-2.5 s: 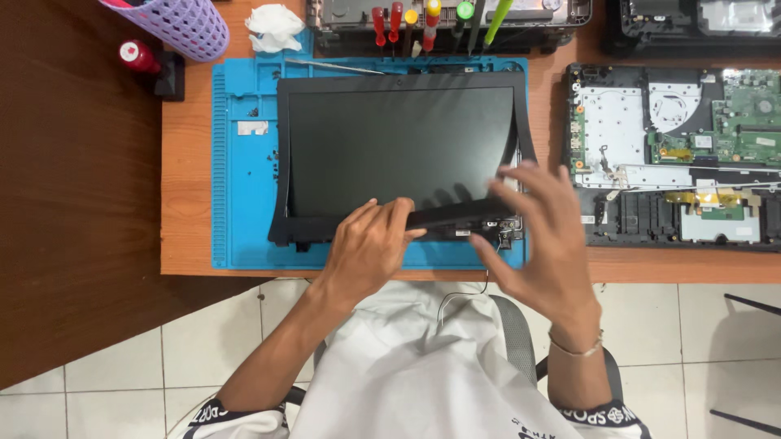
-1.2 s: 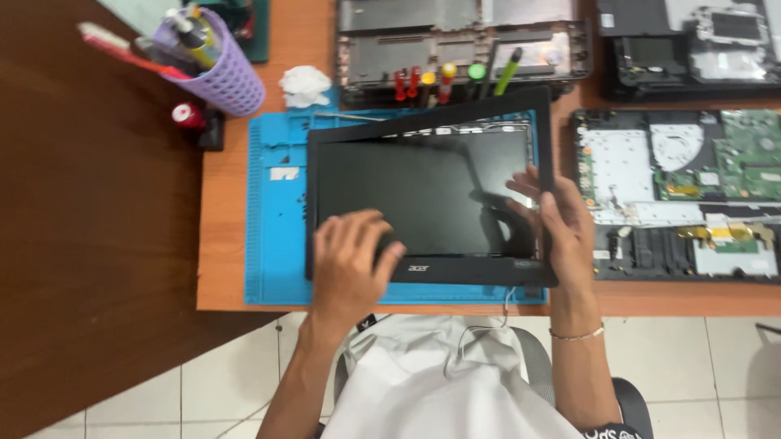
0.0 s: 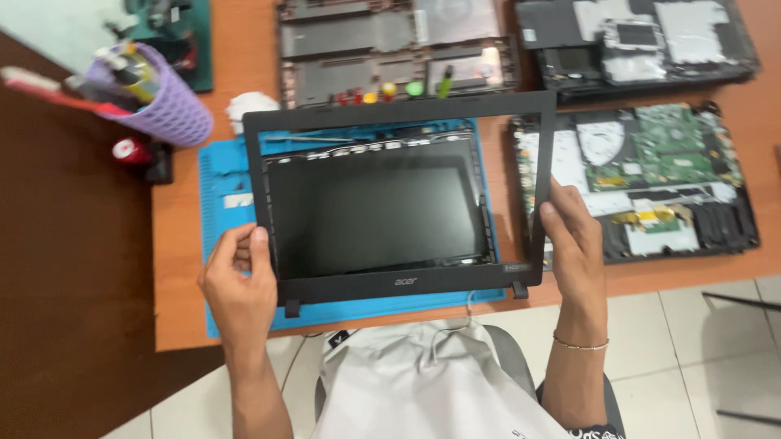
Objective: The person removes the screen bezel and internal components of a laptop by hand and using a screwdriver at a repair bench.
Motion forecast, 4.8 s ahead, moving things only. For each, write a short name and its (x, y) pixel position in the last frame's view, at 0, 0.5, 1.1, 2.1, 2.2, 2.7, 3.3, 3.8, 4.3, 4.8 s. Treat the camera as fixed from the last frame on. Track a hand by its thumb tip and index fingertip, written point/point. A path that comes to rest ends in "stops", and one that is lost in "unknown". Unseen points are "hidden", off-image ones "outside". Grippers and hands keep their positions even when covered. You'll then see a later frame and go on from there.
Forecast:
black Acer screen bezel: (400, 200) (455, 192) (562, 193) (573, 189) (580, 183) stops
long metal hinge bracket: (628, 204) (628, 204) (628, 204) (628, 204) (628, 204) (607, 197) (580, 190) (377, 217) (286, 232) (253, 241)
left hand: (260, 231)/(257, 228) (331, 219)/(327, 204) (459, 207)/(453, 184) (502, 189)/(487, 169) (505, 184)/(492, 167) (534, 201)/(531, 180) (491, 203)/(483, 188) (306, 293)/(299, 269) (276, 345)/(258, 336) (262, 331)/(252, 327)
right hand: (544, 206)/(542, 170) (613, 228)/(630, 189) (747, 231)/(762, 198) (734, 198)/(756, 173) (724, 194)/(741, 168) (691, 195)/(693, 178) (668, 178)/(674, 169) (451, 169)/(451, 158) (304, 167)/(294, 162) (286, 179)/(274, 165)

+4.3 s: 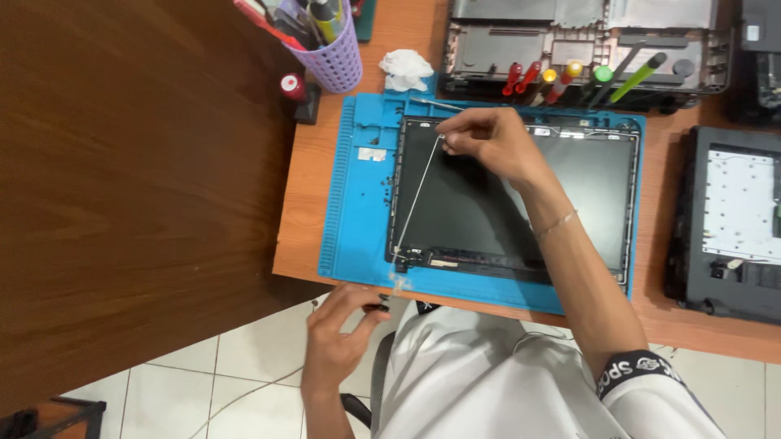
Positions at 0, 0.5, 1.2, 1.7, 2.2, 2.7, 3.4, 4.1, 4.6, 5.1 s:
long metal hinge bracket: (417, 201) (378, 201) (383, 194) stops
left hand: (386, 312)/(374, 298) (375, 293)/(368, 287) (382, 280)/(378, 273) (381, 281)/(379, 275) (370, 281)/(376, 266) (386, 283)/(384, 258) (393, 285)/(380, 257) (386, 275)/(379, 252) (382, 267)/(379, 254) (381, 259)/(381, 243)
right hand: (452, 138)/(441, 130) (423, 145)/(414, 127) (400, 210)/(391, 180) (394, 228)/(390, 187) (390, 241)/(388, 186) (390, 246)/(385, 185) (399, 253)/(383, 190) (397, 255)/(378, 196) (392, 255)/(383, 194) (390, 243)/(386, 191)

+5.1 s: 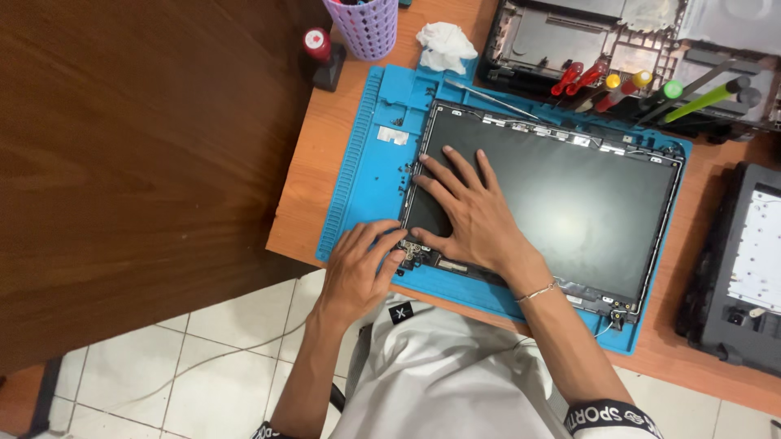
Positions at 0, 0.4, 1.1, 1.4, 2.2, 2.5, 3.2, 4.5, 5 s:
lime-green screwdriver: (700, 102) (700, 102) (700, 102) (700, 102) (682, 121) (674, 124) (701, 64) (395, 125) (404, 124)
left hand: (402, 250)/(404, 231) (402, 224)/(401, 222) (428, 193)/(430, 170) (437, 185)/(437, 163) (686, 105)/(729, 94) (697, 115)/(729, 94) (690, 62)/(716, 29) (378, 108)/(371, 103) (386, 104)/(380, 102)
right hand: (413, 233)/(419, 177) (453, 204)/(451, 167) (522, 177)/(559, 126) (528, 178)/(566, 125) (643, 166)/(659, 144) (641, 165)/(657, 144) (632, 171)/(641, 162) (450, 164)/(452, 137) (447, 162)/(449, 150)

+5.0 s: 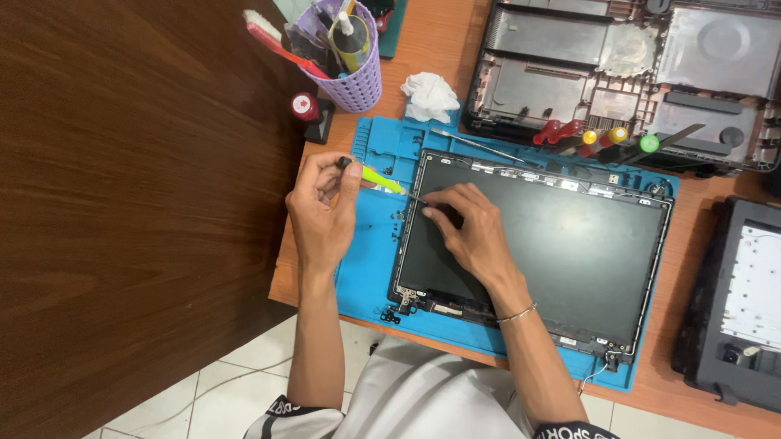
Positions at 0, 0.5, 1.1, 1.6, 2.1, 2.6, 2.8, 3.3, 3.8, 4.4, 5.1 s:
lime-green screwdriver: (379, 179) (385, 180) (411, 179) (415, 145) (424, 142) hidden hidden hidden hidden hidden hidden
left hand: (358, 166)/(353, 162) (364, 168)/(358, 162) (396, 174)/(393, 159) (407, 143)/(403, 127) (421, 135)/(412, 123) (430, 142)/(422, 132) (427, 141)/(436, 130) (422, 140)/(424, 137) (430, 139)/(428, 135) (421, 146)/(426, 139) (422, 143)/(423, 134)
right hand: (427, 212)/(428, 199) (428, 210)/(434, 203) (433, 205)/(444, 192) (437, 207)/(446, 185) (437, 207)/(444, 184) (437, 206)/(444, 183) (436, 207)/(444, 183) (437, 206)/(444, 182) (436, 207)/(443, 182) (431, 197)/(432, 162) (431, 192)/(434, 163)

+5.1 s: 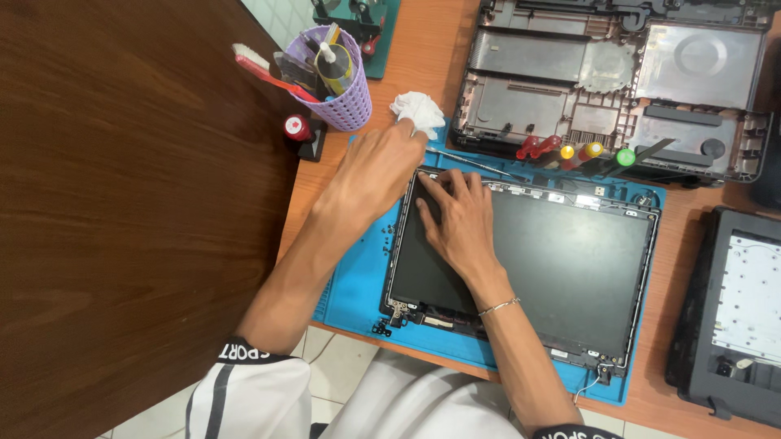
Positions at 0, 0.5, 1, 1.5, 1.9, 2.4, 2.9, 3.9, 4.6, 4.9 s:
lime-green screwdriver: hidden hidden hidden hidden hidden hidden hidden hidden (383, 185) (416, 201)
left hand: (409, 157)/(410, 149) (417, 164)/(407, 159) (410, 167)/(406, 153) (410, 186)/(408, 157) (412, 169)/(409, 160) (415, 164)/(403, 160) (410, 178)/(410, 161) (399, 155)/(397, 146) (388, 184)/(371, 184) (417, 199)/(401, 198)
right hand: (421, 204)/(422, 176) (422, 205)/(423, 175) (420, 205)/(427, 174) (421, 208)/(428, 180) (421, 207)/(431, 181) (420, 206)/(428, 176) (420, 207)/(430, 178) (421, 205)/(430, 175) (436, 209)/(439, 185) (489, 227)/(498, 227)

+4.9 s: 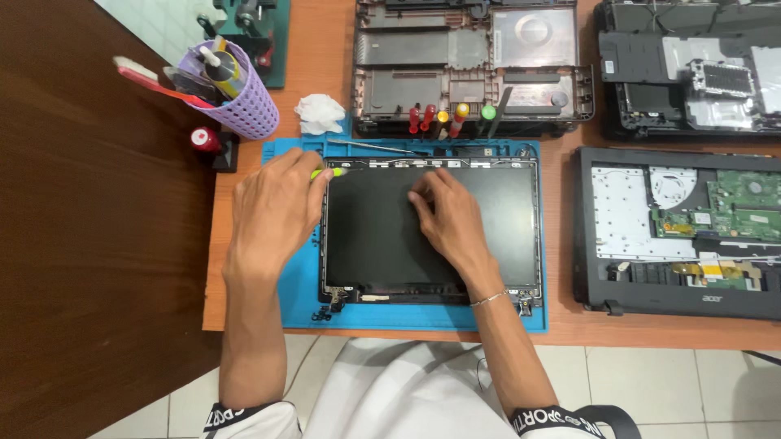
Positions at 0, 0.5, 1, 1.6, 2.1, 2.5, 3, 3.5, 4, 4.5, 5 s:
lime-green screwdriver: (330, 173) (302, 198) (248, 255) (256, 258) (268, 256) (256, 260) (280, 251) (286, 251) (288, 254) (283, 266) (290, 284)
left hand: (329, 171)/(316, 173) (298, 199)/(290, 205) (246, 255)/(247, 259) (251, 261)/(253, 263) (259, 255)/(261, 261) (247, 261)/(251, 265) (272, 249)/(271, 251) (273, 252)/(274, 253) (279, 254)/(280, 255) (284, 267)/(282, 268) (290, 282)/(286, 286)
right hand: (412, 195)/(421, 195) (411, 206)/(425, 210) (352, 229)/(351, 216) (337, 232)/(333, 222) (327, 241)/(322, 224) (314, 238)/(305, 229) (348, 226)/(336, 214) (334, 243)/(331, 228) (334, 247)/(334, 238) (337, 258)/(336, 250) (346, 271)/(336, 253)

